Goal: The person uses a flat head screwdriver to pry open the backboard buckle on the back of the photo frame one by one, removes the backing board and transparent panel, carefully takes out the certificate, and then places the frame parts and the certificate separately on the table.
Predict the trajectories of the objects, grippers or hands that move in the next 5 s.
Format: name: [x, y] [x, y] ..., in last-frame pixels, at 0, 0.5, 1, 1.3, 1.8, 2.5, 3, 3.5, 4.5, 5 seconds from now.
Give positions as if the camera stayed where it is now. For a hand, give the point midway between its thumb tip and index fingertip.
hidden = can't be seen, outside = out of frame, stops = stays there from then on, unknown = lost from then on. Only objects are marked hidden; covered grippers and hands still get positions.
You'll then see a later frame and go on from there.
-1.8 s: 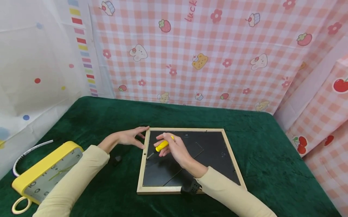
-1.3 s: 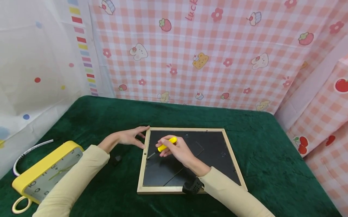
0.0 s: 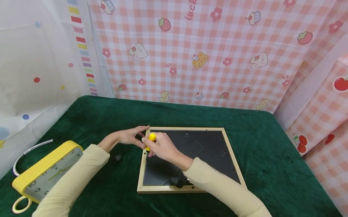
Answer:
yellow-handled flat head screwdriver: [149, 146] [149, 145] [153, 145] [165, 136] [197, 129] [229, 138] [228, 140] [228, 139] [234, 144] [239, 161]
left hand: [148, 134] [148, 134] [148, 134] [148, 134] [148, 135] [153, 140] [152, 139] [151, 135] [145, 147] [144, 130]
right hand: [143, 142] [144, 141] [149, 139] [161, 131] [196, 120] [227, 124] [224, 127] [223, 126] [228, 134] [229, 150]

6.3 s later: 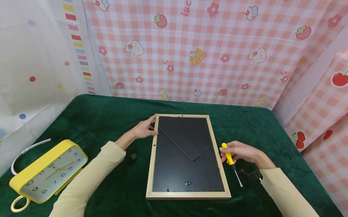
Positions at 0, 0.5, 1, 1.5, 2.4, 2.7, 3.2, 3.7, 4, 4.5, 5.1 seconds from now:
wooden photo frame with black backing: [185, 152] [184, 151] [184, 151] [184, 151] [185, 159] [184, 160] [185, 151] stops
yellow-handled flat head screwdriver: [232, 163] [230, 165] [231, 160] [228, 152] [233, 145] [233, 145] [243, 149] [252, 166] [254, 173] [252, 171] [224, 125]
left hand: [158, 122] [158, 122] [157, 129] [158, 135] [158, 144] [144, 162] [139, 146] [141, 133] [143, 128] [146, 125] [147, 127]
right hand: [219, 152] [217, 152] [219, 148] [217, 139] [226, 131] [225, 131] [233, 137] [239, 154] [238, 161] [237, 157] [226, 117]

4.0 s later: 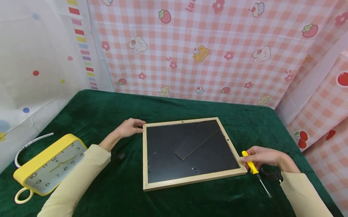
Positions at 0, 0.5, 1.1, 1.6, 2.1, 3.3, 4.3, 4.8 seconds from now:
yellow-handled flat head screwdriver: [256, 172] [253, 169] [226, 124] [189, 122] [171, 129] [168, 128] [157, 122] [149, 119]
right hand: [240, 160] [239, 155] [229, 115] [192, 115] [176, 122] [171, 122] [156, 117] [146, 115]

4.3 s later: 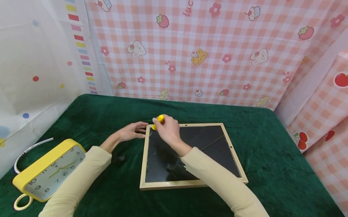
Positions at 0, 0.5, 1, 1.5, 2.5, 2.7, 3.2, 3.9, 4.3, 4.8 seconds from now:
yellow-handled flat head screwdriver: [156, 125] [148, 122] [154, 123] [165, 135] [169, 162] [169, 162] [169, 163] [167, 164] [163, 162] [153, 159]
right hand: [155, 120] [145, 118] [152, 118] [168, 129] [173, 152] [174, 153] [173, 154] [171, 156] [165, 153] [151, 151]

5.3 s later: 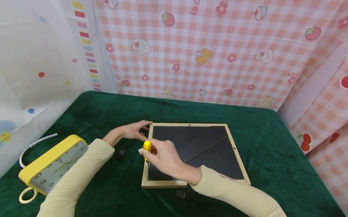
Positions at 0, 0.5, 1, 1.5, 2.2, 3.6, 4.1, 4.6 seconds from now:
yellow-handled flat head screwdriver: [147, 154] [160, 154] [179, 143] [193, 138] [224, 128] [276, 158] [276, 169] [279, 174]
right hand: [143, 149] [158, 145] [177, 134] [193, 128] [226, 120] [276, 150] [277, 161] [278, 165]

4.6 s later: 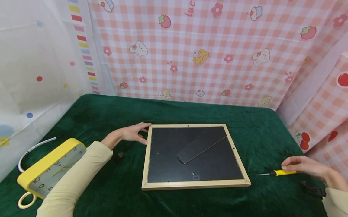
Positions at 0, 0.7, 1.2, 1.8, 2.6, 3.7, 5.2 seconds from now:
wooden photo frame with black backing: [191, 153] [191, 153] [191, 153] [190, 152] [188, 153] [188, 154] [184, 156]
left hand: [151, 131] [152, 129] [151, 127] [141, 140] [149, 185] [161, 117] [145, 128]
right hand: [277, 164] [246, 165] [241, 163] [239, 140] [213, 119] [216, 144] [228, 161]

